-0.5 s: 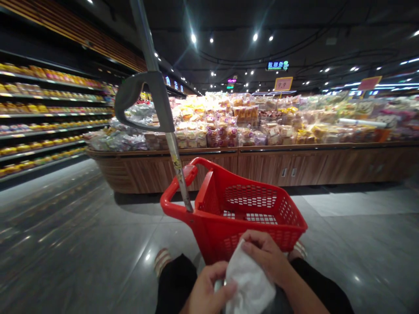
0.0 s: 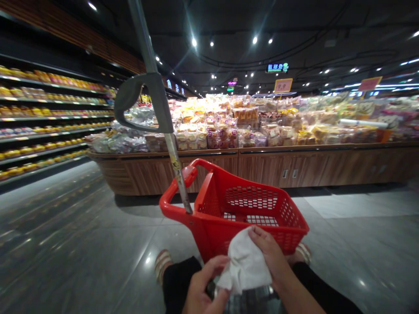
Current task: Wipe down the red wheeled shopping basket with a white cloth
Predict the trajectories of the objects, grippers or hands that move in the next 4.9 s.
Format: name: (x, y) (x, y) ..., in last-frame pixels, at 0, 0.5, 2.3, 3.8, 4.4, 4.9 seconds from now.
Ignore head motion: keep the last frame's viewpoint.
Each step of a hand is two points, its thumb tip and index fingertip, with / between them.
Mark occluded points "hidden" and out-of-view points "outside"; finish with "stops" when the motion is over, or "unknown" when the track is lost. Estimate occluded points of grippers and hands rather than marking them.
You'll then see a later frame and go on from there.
red wheeled shopping basket: (234, 222) (234, 222) (234, 222) (234, 221) (234, 218) (231, 213)
white cloth: (246, 263) (251, 266) (227, 259) (199, 218) (214, 221) (225, 222)
left hand: (229, 285)/(226, 261) (207, 255)/(210, 248) (213, 246)/(215, 234) (187, 202)/(184, 209) (188, 201)/(184, 207) (190, 200)/(183, 207)

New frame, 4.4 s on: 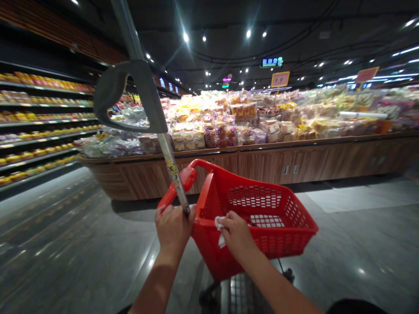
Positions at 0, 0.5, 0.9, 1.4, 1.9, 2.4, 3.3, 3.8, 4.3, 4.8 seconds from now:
red wheeled shopping basket: (241, 222) (237, 217) (237, 215) (234, 220) (231, 220) (230, 219) (230, 220) (239, 221) stops
white cloth: (221, 229) (233, 229) (226, 228) (240, 230) (246, 232) (255, 233) (286, 234) (209, 227) (208, 228) (267, 232)
left hand: (190, 209)/(187, 216) (193, 207)/(185, 216) (191, 207)/(184, 216) (188, 205)/(182, 212) (186, 201)/(177, 209) (184, 201)/(177, 210) (184, 202)/(178, 210) (192, 207)/(184, 215) stops
right hand: (225, 226)/(216, 226) (237, 228)/(228, 226) (232, 229)/(222, 223) (245, 229)/(235, 223) (250, 232)/(239, 225) (263, 235)/(251, 227) (293, 237)/(282, 230) (210, 224)/(203, 224) (215, 226)/(209, 230) (270, 231)/(260, 226)

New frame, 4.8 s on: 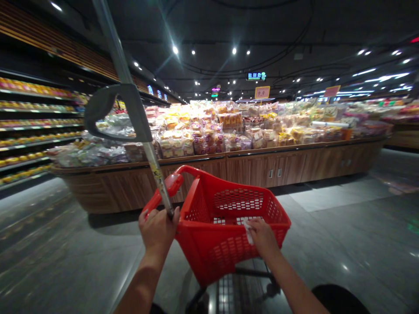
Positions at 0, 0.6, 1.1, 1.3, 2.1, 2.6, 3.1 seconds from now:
red wheeled shopping basket: (223, 222) (220, 221) (217, 220) (215, 218) (206, 209) (204, 214) (205, 212)
white cloth: (248, 230) (260, 229) (275, 231) (269, 233) (252, 237) (248, 230) (225, 253)
left hand: (178, 211)/(170, 219) (174, 209)/(167, 217) (167, 202)/(162, 211) (166, 199)/(155, 195) (216, 229)/(200, 223) (209, 234)/(193, 226) (207, 229)/(193, 224)
right hand: (250, 229)/(242, 225) (265, 230)/(257, 224) (281, 231)/(273, 229) (274, 234)/(266, 232) (256, 241)/(248, 241) (250, 234)/(243, 230) (231, 259)/(218, 251)

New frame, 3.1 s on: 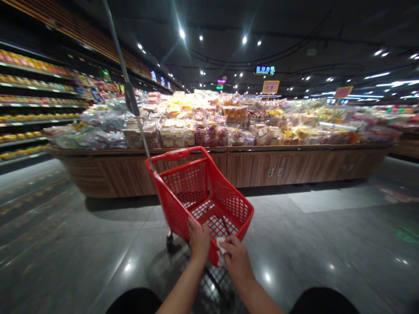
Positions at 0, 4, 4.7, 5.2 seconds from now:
red wheeled shopping basket: (203, 206) hidden (197, 214) (199, 216)
white cloth: (221, 249) (227, 248) (246, 228) (245, 242)
right hand: (228, 256)/(214, 247) (237, 253)/(227, 251) (248, 231)/(245, 230) (249, 243)/(243, 243)

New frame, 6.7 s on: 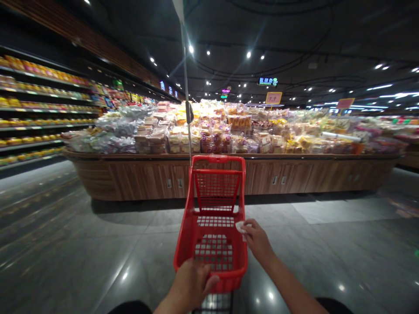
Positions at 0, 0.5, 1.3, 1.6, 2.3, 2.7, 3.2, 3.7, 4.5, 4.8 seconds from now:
red wheeled shopping basket: (214, 221) (216, 216) (219, 217) (217, 216) (216, 218) (214, 220) (213, 221) (211, 220) (205, 225) (204, 225)
white cloth: (241, 229) (228, 252) (227, 245) (231, 231) (222, 235) (232, 224) (232, 219) (219, 230) (217, 230) (213, 226)
left hand: (214, 274)/(206, 279) (227, 271)/(224, 266) (217, 269)/(218, 266) (209, 271)/(211, 268) (202, 273)/(200, 269) (197, 277)/(195, 269) (195, 271)/(188, 271) (205, 248)/(203, 256) (186, 253)/(185, 258) (188, 253)/(187, 258)
right hand: (245, 233)/(238, 232) (235, 257)/(226, 251) (234, 252)/(225, 246) (235, 239)/(227, 234) (230, 242)/(221, 237) (237, 232)/(229, 226) (238, 224)/(232, 219) (231, 235)/(221, 228) (223, 234)/(216, 228) (221, 236)/(211, 225)

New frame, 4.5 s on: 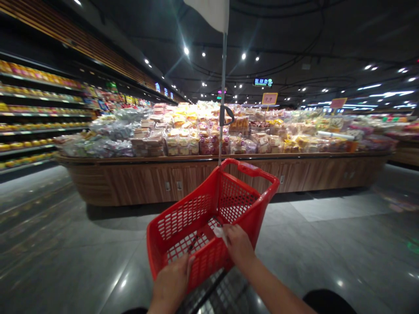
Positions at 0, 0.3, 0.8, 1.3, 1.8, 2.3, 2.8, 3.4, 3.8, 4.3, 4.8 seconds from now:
red wheeled shopping basket: (208, 229) (206, 228) (203, 232) (202, 231) (200, 228) (197, 231) (195, 233) (192, 232) (195, 229) (195, 231) (193, 232)
white cloth: (220, 233) (215, 229) (241, 212) (240, 214) (211, 231) (241, 214) (267, 198) (264, 210) (264, 214) (268, 217) (272, 192)
left hand: (189, 258)/(188, 263) (191, 258)/(190, 263) (186, 260)/(186, 261) (183, 260)/(183, 262) (205, 239)/(201, 235) (200, 239)/(197, 242) (193, 241)/(190, 245) (189, 231)/(186, 238) (239, 216)/(231, 223) (240, 218)/(231, 225) (241, 221)/(231, 228)
right hand: (226, 237)/(219, 231) (224, 239)/(213, 228) (245, 220)/(235, 212) (245, 220)/(235, 213) (215, 238)/(206, 234) (247, 222)/(235, 212) (274, 207)/(261, 197) (270, 220)/(262, 207) (266, 221)/(259, 214) (270, 219)/(268, 215) (272, 190)/(269, 191)

